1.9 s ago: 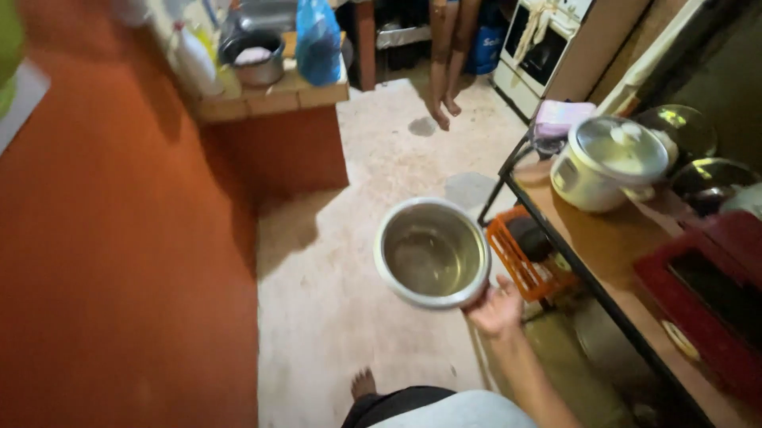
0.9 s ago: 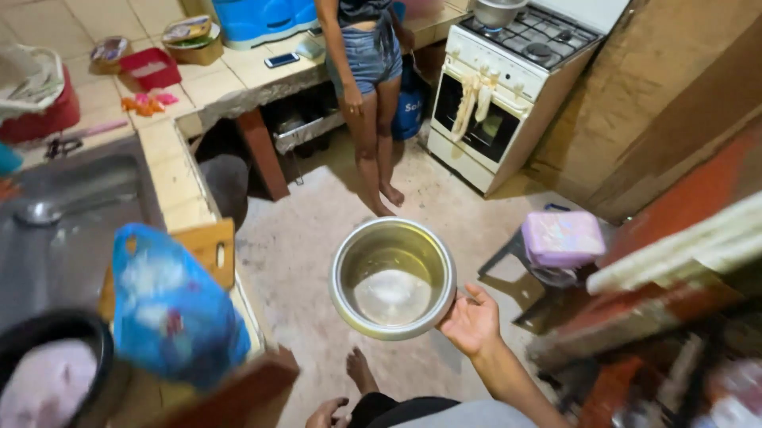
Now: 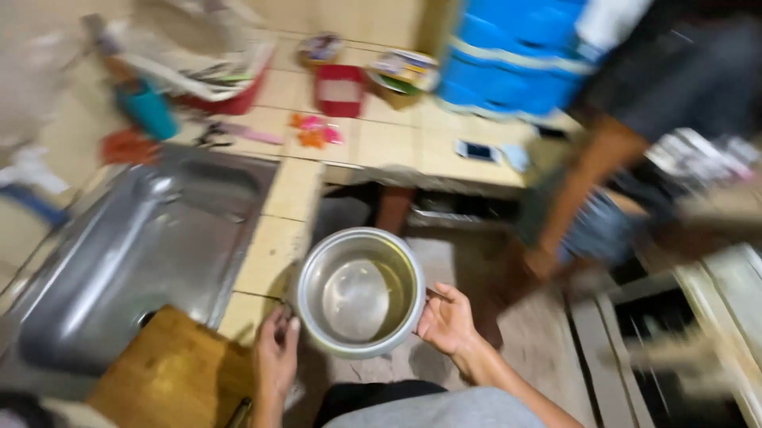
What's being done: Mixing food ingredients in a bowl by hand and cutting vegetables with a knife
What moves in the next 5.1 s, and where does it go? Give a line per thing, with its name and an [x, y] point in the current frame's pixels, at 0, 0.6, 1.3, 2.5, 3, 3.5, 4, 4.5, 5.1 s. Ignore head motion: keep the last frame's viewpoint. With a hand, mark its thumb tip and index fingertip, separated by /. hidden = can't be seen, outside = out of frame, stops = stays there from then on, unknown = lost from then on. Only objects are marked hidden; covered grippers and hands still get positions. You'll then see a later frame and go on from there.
round metal pot: [360, 292] [218, 235] [159, 198] [130, 206] [157, 207] [136, 232] [134, 250] [151, 247] [141, 208]
white plastic tap handle: [30, 160] [30, 160] [39, 148] [5, 128] stops
left hand: [293, 328]/[282, 311] [174, 244]/[164, 254] [99, 202]/[111, 215] [84, 206]/[91, 219] [71, 202]/[96, 211] [94, 271]/[104, 280] [120, 256]/[123, 239] [118, 271]/[108, 277] [103, 214]/[107, 216]
right hand: [434, 288]/[415, 288] [236, 192]/[229, 177] [48, 182]/[58, 174] [161, 241]/[162, 238] [105, 240]/[88, 241] [135, 196]/[127, 197] [160, 248]/[144, 266] [121, 215]/[122, 216] [127, 215]/[134, 218]

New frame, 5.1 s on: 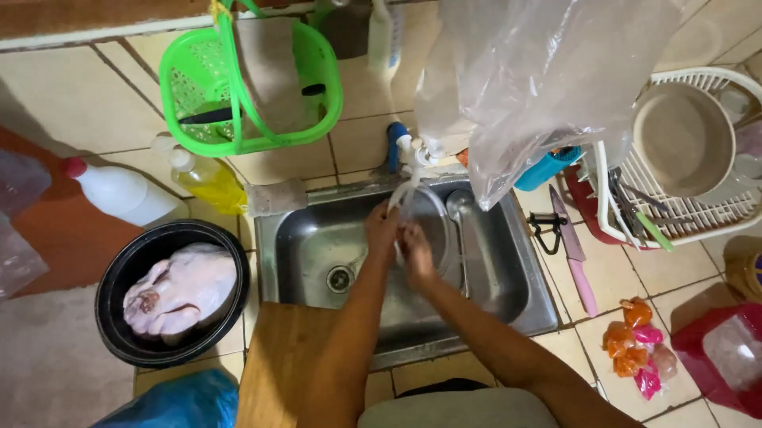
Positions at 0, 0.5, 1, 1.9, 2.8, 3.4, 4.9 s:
round metal pot: [421, 232] [416, 239] [414, 242] [415, 247] [398, 229] [406, 257] [345, 243]
white plastic tap handle: [426, 150] [426, 150] [426, 150] [426, 150] hidden hidden [407, 156]
left hand: [400, 207]/[400, 208] [396, 211]/[394, 209] [400, 206]/[402, 216] [417, 222]/[415, 209] [389, 204]/[378, 212] [422, 201]/[411, 215] [367, 275]/[369, 261]
right hand: [408, 230]/[409, 231] [409, 270]/[412, 257] [423, 262]/[425, 270] [414, 217]/[409, 208] [396, 238]/[398, 235] [421, 245]/[421, 241] [445, 177]/[425, 191]

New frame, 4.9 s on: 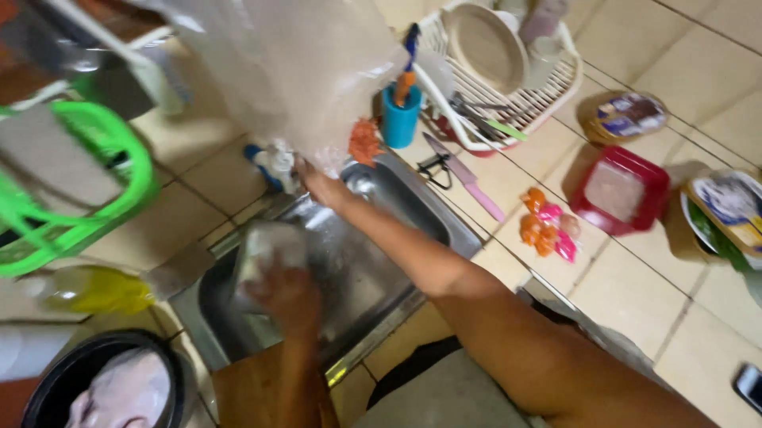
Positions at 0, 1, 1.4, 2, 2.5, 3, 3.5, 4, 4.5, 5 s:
round metal pot: [272, 262] [486, 266] [494, 261] [524, 253] [508, 255] stops
pink kitchen knife: [464, 176] [464, 176] [464, 176] [464, 176] [464, 176] [470, 158] [514, 187] [446, 233] [436, 236] [443, 243]
small orange packet: [530, 228] [530, 228] [530, 228] [493, 214] [462, 202] [403, 266] [414, 254] [435, 245] stops
left hand: [303, 278]/[299, 266] [449, 270]/[446, 270] [459, 271]/[457, 274] [486, 227]/[478, 218] [466, 218]/[446, 201] [391, 263]/[403, 257] [411, 255]/[405, 244] [439, 243]/[429, 228] [432, 243]/[425, 230] [430, 243]/[423, 231]
right hand: [334, 158]/[327, 180] [537, 205]/[554, 195] [544, 214]/[544, 198] [519, 188]/[511, 183] [473, 186]/[464, 175] [484, 187]/[485, 178] [542, 218]/[537, 209] [468, 270]/[470, 265] [464, 278]/[472, 272] [468, 287]/[475, 283]

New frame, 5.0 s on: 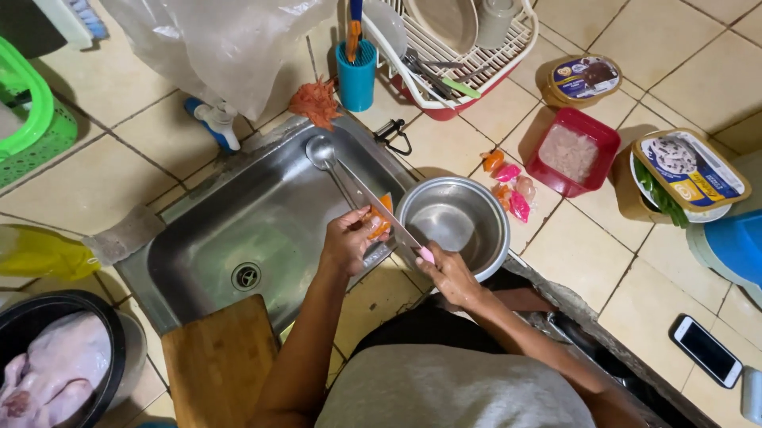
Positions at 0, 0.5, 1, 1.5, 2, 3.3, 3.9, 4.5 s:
pink kitchen knife: [391, 216] [551, 205] [572, 250] [590, 246] stops
small orange packet: [380, 216] [419, 200] [444, 205] [447, 222] [446, 228] stops
left hand: [378, 218]/[373, 206] [418, 206]/[411, 185] [445, 189]/[443, 188] [452, 210]/[451, 210] [447, 207]/[447, 202] [439, 223]/[453, 208] [458, 222]/[460, 211] [451, 230]/[449, 224]
right hand: [417, 262]/[425, 258] [543, 248]/[554, 249] [579, 293]/[594, 289] [471, 217]/[470, 207] [452, 220]/[455, 219] [458, 214]/[458, 216] [453, 214]/[454, 220] [452, 221]/[452, 220]

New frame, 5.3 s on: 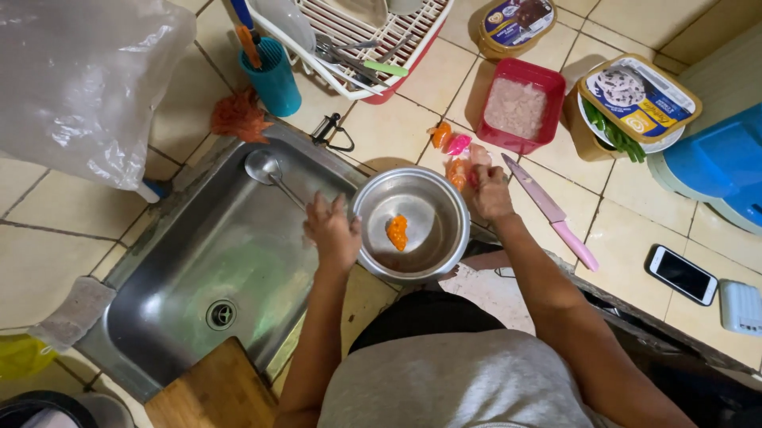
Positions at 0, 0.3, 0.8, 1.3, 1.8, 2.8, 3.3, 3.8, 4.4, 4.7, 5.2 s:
pink kitchen knife: [550, 210] [550, 210] [550, 210] [543, 202] [419, 192] [419, 207] [417, 192] [426, 198] [517, 161] [536, 154] [452, 169]
small orange packet: [337, 237] [312, 239] stops
small orange packet: [457, 174] [457, 174] [457, 174] [457, 174] [457, 174] [457, 174] [457, 174] [457, 174] [447, 184] [443, 190] [435, 198]
small pink packet: [475, 177] [476, 180] [427, 210] [413, 209] [415, 218] [409, 218] [419, 224] [414, 224] [426, 242] stops
left hand: [356, 225]/[340, 201] [394, 214]/[389, 195] [417, 183]/[431, 183] [410, 200]/[404, 203] [416, 203]/[410, 209] [410, 205]/[400, 216] [415, 212]/[404, 222] [420, 212]/[410, 220] [467, 174]/[461, 172] [478, 181]/[476, 173] [443, 204]/[426, 190]
right hand: [471, 189]/[475, 171] [472, 194]/[480, 175] [456, 212]/[440, 182] [547, 245]/[547, 213] [445, 236]/[450, 234] [439, 249]/[447, 244] [436, 244]/[443, 237] [444, 243]/[449, 241] [510, 220]/[512, 221] [520, 219]/[519, 223] [459, 219]/[462, 220]

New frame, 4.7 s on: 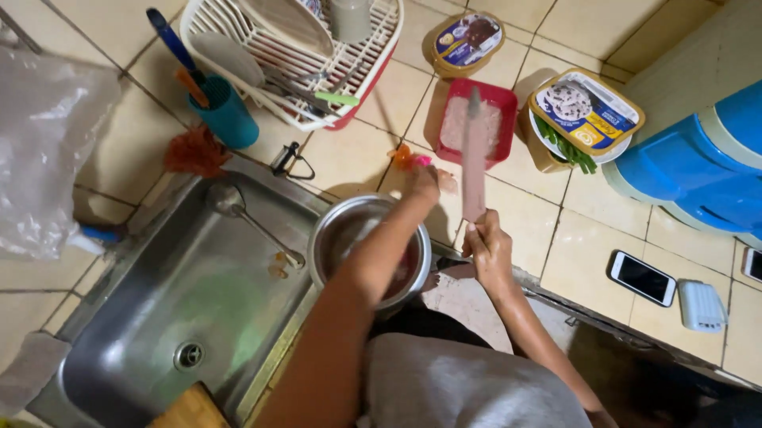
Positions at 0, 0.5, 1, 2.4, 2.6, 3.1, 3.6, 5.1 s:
pink kitchen knife: [474, 164] [396, 183] [368, 211] [399, 178] [373, 193] [357, 222] [362, 218] [381, 189]
small orange packet: [399, 203] [392, 211] [369, 221] [372, 248] stops
small orange packet: [401, 156] [401, 156] [401, 156] [401, 156] [401, 156] [401, 156] [401, 156] [380, 214]
small pink packet: [421, 160] [421, 160] [421, 160] [394, 205] [377, 223] [363, 239] [364, 233] [356, 280]
left hand: [438, 189]/[436, 181] [398, 216]/[383, 202] [373, 222]/[362, 212] [394, 203]/[395, 203] [377, 212]/[379, 215] [360, 223]/[362, 222] [361, 224]/[358, 222] [386, 209]/[383, 206]
right hand: [470, 226]/[469, 230] [412, 230]/[416, 231] [389, 258]/[398, 254] [416, 227]/[421, 230] [397, 237]/[402, 239] [381, 262]/[391, 258] [386, 261]/[396, 260] [404, 235]/[406, 237]

